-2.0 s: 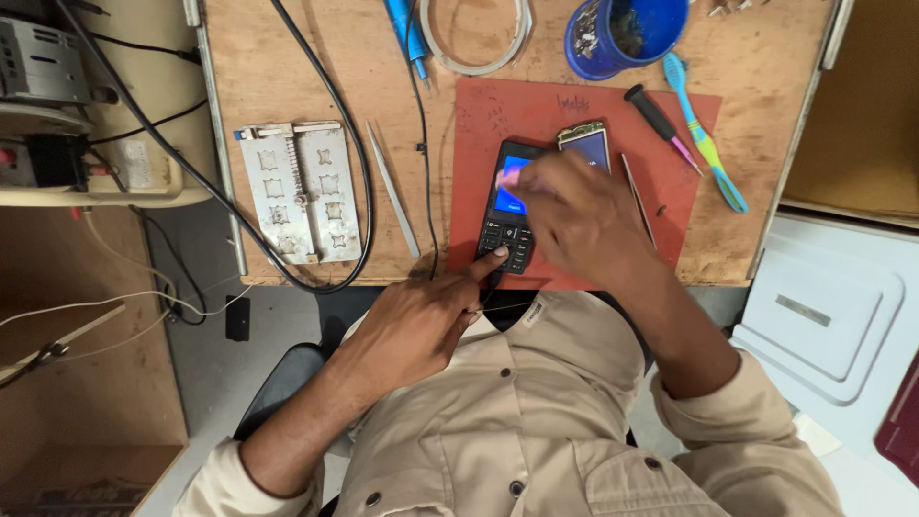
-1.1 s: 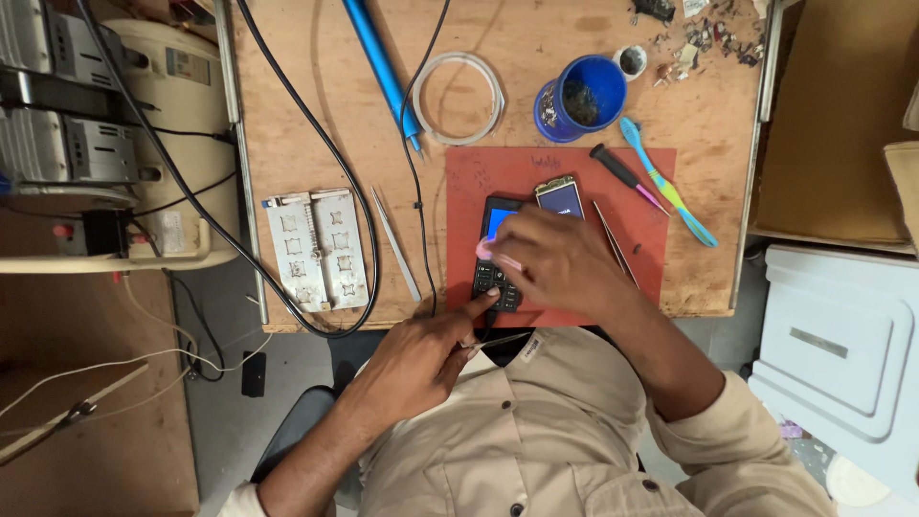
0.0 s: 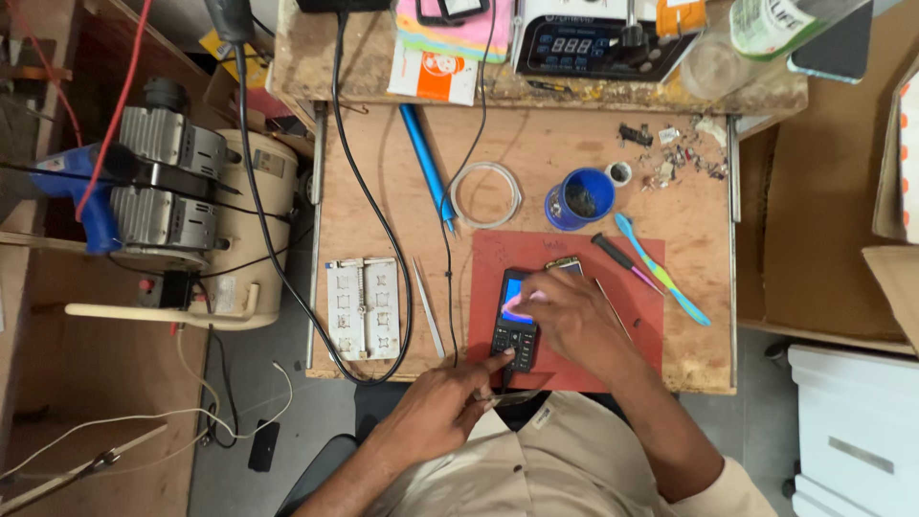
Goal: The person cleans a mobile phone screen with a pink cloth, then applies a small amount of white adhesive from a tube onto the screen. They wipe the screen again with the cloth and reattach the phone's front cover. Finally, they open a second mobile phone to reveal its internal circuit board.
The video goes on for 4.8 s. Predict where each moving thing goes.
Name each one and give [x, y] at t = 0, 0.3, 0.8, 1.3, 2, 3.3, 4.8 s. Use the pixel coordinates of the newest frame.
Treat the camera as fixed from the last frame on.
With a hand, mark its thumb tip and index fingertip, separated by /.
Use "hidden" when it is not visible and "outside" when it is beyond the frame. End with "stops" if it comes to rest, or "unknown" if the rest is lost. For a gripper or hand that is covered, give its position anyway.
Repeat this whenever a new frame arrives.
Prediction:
pink cleaning cloth: [520, 300] [510, 321] [506, 312] [529, 306] [524, 307] [529, 305] [569, 405]
left hand: [478, 407]/[503, 367] [480, 406]/[485, 391] [482, 406]/[511, 358] [484, 402]/[509, 350] [484, 401]/[509, 359] [485, 403]/[507, 360] [471, 416]/[484, 391]
right hand: [538, 317]/[517, 308] [529, 331]/[504, 325] [517, 323]/[502, 316] [537, 319]/[520, 299] [530, 315]/[516, 299] [524, 306]/[516, 291] [569, 411]/[557, 399]

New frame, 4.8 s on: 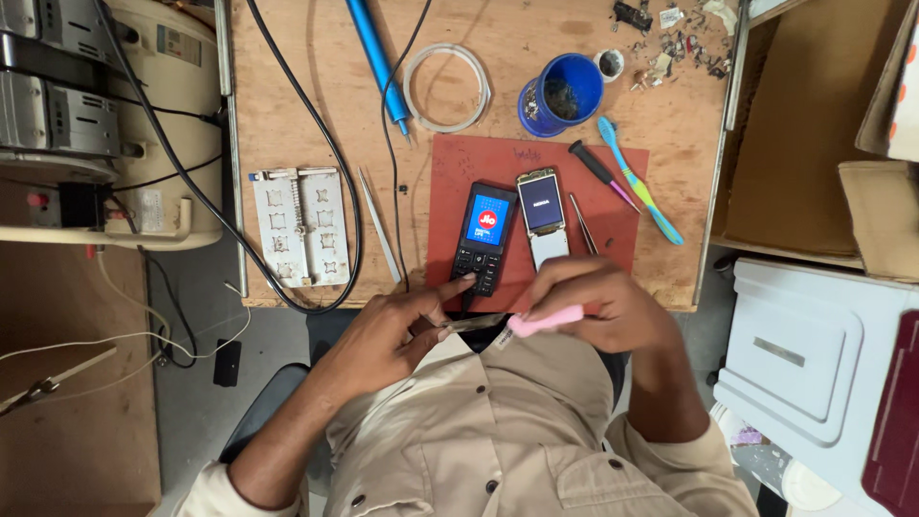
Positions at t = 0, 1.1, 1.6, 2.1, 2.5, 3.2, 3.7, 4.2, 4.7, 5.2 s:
pink cleaning cloth: [543, 320] [414, 290] [405, 295] [413, 296] [435, 260] [434, 248] [426, 291] [697, 170] [690, 155] [665, 140]
black-framed phone screen cover: [474, 323] [440, 252] [437, 255] [430, 253] [420, 269] [422, 258] [416, 247] [389, 264] [335, 281] [415, 244]
left hand: [435, 333]/[450, 307] [413, 287]/[407, 256] [411, 284]/[411, 238] [410, 284]/[405, 240] [407, 288]/[403, 250] [406, 287]/[401, 244] [385, 279]/[389, 235] [373, 274]/[384, 238] [356, 283]/[373, 252] [379, 262]/[382, 234]
right hand: [542, 327]/[530, 315] [421, 284]/[414, 278] [414, 299]/[398, 290] [435, 319]/[418, 295] [437, 258]/[426, 236] [435, 248]/[428, 228] [435, 300]/[418, 285] [698, 186]/[696, 167] [704, 183]/[690, 155] [669, 189]/[652, 150]

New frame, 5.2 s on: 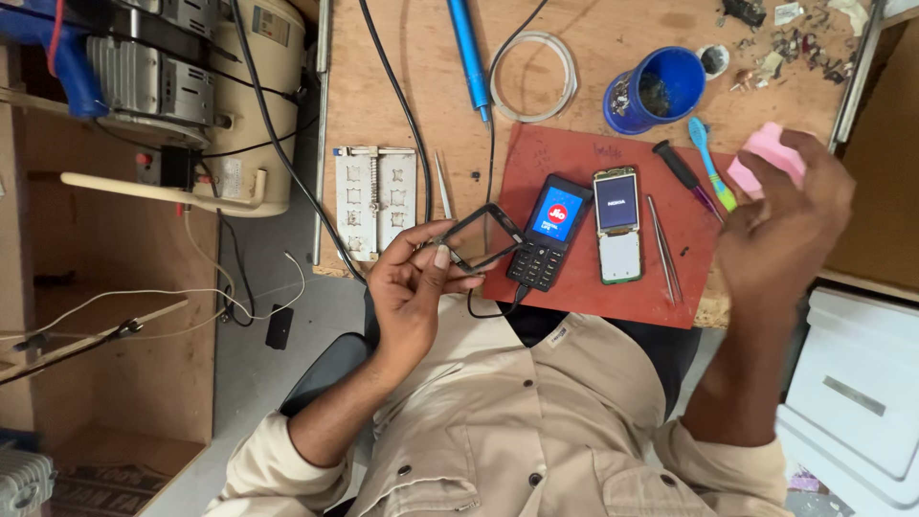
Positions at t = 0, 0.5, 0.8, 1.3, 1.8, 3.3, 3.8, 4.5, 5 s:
pink cleaning cloth: [765, 158] [784, 155] [784, 155] [784, 155] [784, 155] [784, 155] [784, 155] [809, 153] [756, 195]
black-framed phone screen cover: [481, 238] [512, 254] [500, 250] [461, 224] [333, 148] [416, 126] [380, 171] [410, 208] [450, 231]
clear plastic bottle with green label: hidden hidden hidden outside [890, 120] [530, 225] hidden hidden hidden
left hand: [444, 253]/[450, 225] [465, 269]/[471, 245] [462, 264]/[469, 241] [426, 243]/[427, 213] [296, 189]/[274, 144] [376, 157]/[365, 107] [345, 194]/[344, 158] [382, 229]/[379, 194] [418, 249]/[423, 220]
right hand: [761, 212]/[749, 168] [500, 246]/[518, 241] [546, 226]/[540, 192] unknown

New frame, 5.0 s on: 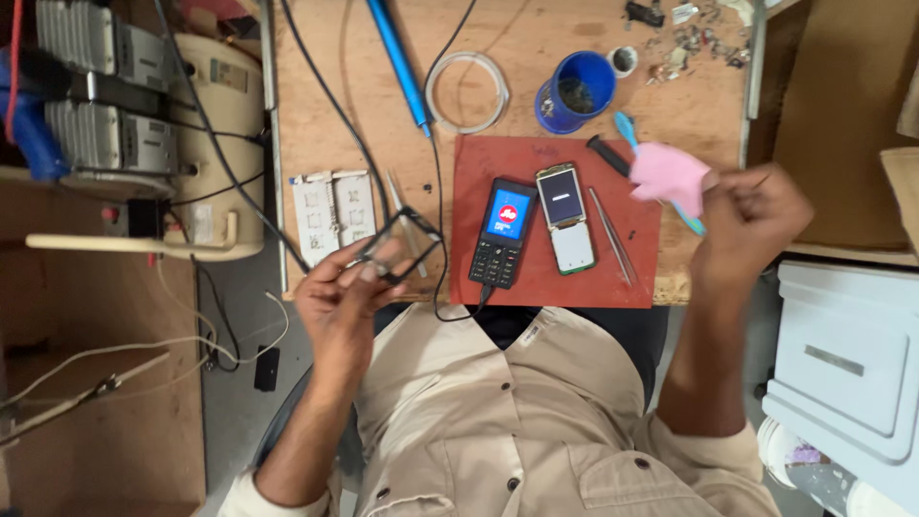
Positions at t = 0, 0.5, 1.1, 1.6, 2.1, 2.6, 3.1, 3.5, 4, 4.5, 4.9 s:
pink cleaning cloth: [669, 177] [453, 214] [450, 222] [457, 255] [447, 245] [437, 244] [446, 258] [468, 341] [474, 262] [433, 282] [491, 248]
black-framed phone screen cover: [401, 246] [429, 256] [425, 257] [437, 257] [437, 261] [432, 265] [428, 255] [437, 254] [439, 258] stops
left hand: [371, 266]/[373, 238] [410, 276]/[409, 245] [416, 277]/[415, 246] [413, 277]/[417, 250] [416, 280]/[420, 251] [411, 278]/[416, 253] [410, 276]/[415, 251] [405, 272]/[410, 247] [408, 278]/[411, 255] stops
right hand: [709, 173]/[712, 191] [427, 327]/[433, 242] [423, 335]/[427, 249] [448, 314]/[446, 272] [439, 308]/[443, 244] [441, 297]/[454, 248] [459, 298]/[453, 291] [513, 339]/[525, 328] [459, 264]/[468, 254] [437, 273]/[442, 261] [504, 250]/[489, 228]

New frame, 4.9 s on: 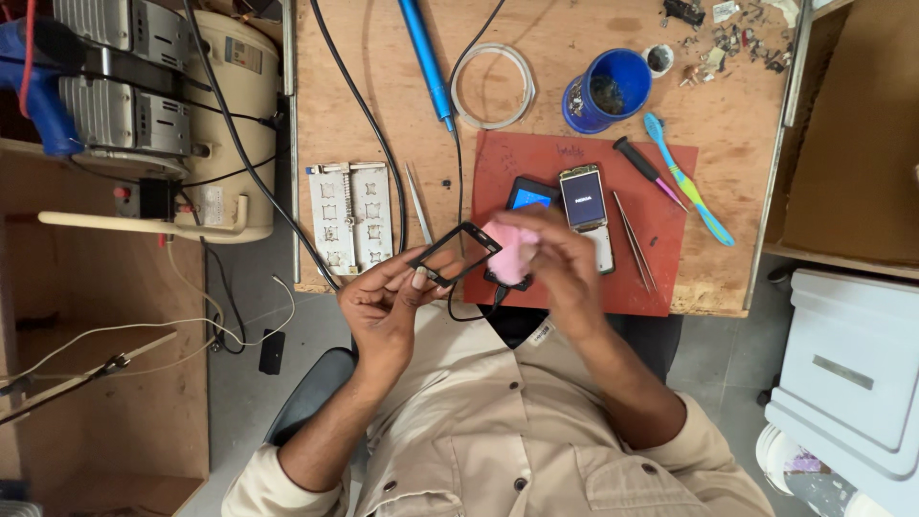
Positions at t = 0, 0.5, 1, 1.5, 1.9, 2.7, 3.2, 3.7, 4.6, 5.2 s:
pink cleaning cloth: [510, 250] [489, 281] [492, 283] [492, 285] [493, 284] [489, 254] [516, 228] [545, 236] [494, 273] [490, 272]
black-framed phone screen cover: [457, 254] [463, 258] [466, 260] [467, 261] [468, 262] [458, 261] [463, 261] [463, 264] [466, 265] [472, 266]
left hand: [421, 273]/[424, 248] [428, 276]/[430, 252] [430, 276]/[434, 254] [431, 278]/[434, 254] [433, 280]/[437, 256] [431, 277]/[434, 253] [430, 278]/[434, 254] [431, 278]/[436, 253] [434, 279]/[440, 257] [438, 280]/[442, 257]
right hand: [518, 247]/[504, 223] [475, 261]/[470, 254] [477, 261]/[471, 255] [478, 262]/[472, 256] [480, 260]/[475, 258] [490, 250]/[491, 236] [506, 234]/[509, 217] [543, 216]/[544, 202] [494, 254]/[483, 253] [489, 259]/[477, 256]

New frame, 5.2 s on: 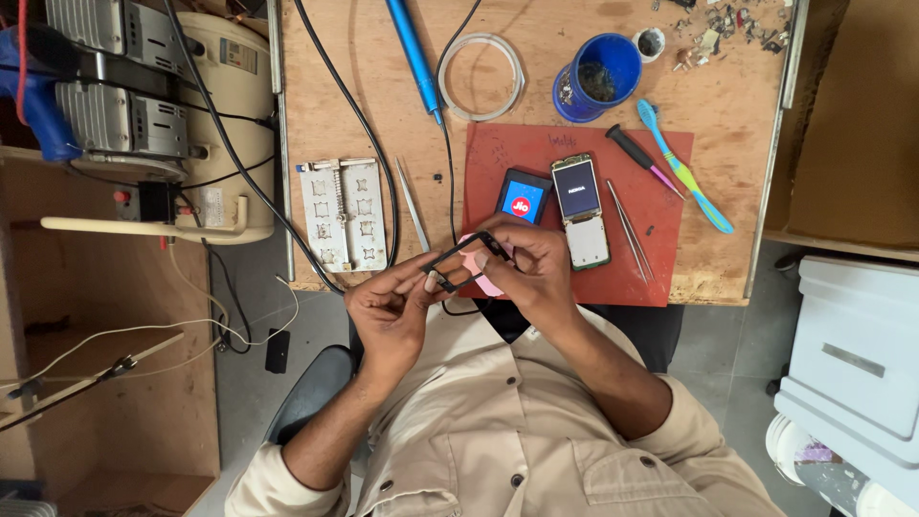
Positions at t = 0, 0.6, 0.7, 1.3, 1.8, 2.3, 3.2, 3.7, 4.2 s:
pink cleaning cloth: [482, 267] [490, 264] [490, 262] [492, 247] [639, 187] [730, 166] stops
black-framed phone screen cover: [465, 261] [464, 262] [463, 262] [455, 257] [455, 256] [456, 247] [417, 234] [424, 213] [424, 213]
left hand: [432, 276]/[436, 253] [434, 277]/[437, 254] [433, 277]/[437, 254] [425, 271]/[431, 248] [426, 271]/[430, 247] [422, 267]/[429, 241] [342, 275]/[342, 274] unknown
right hand: [482, 254]/[470, 251] [483, 244]/[474, 247] [499, 236]/[482, 241] [497, 246]/[490, 230] [635, 193]/[645, 174] [717, 186]/[716, 163] [441, 220]/[441, 218] [513, 207]/[512, 176] [595, 217]/[591, 191]

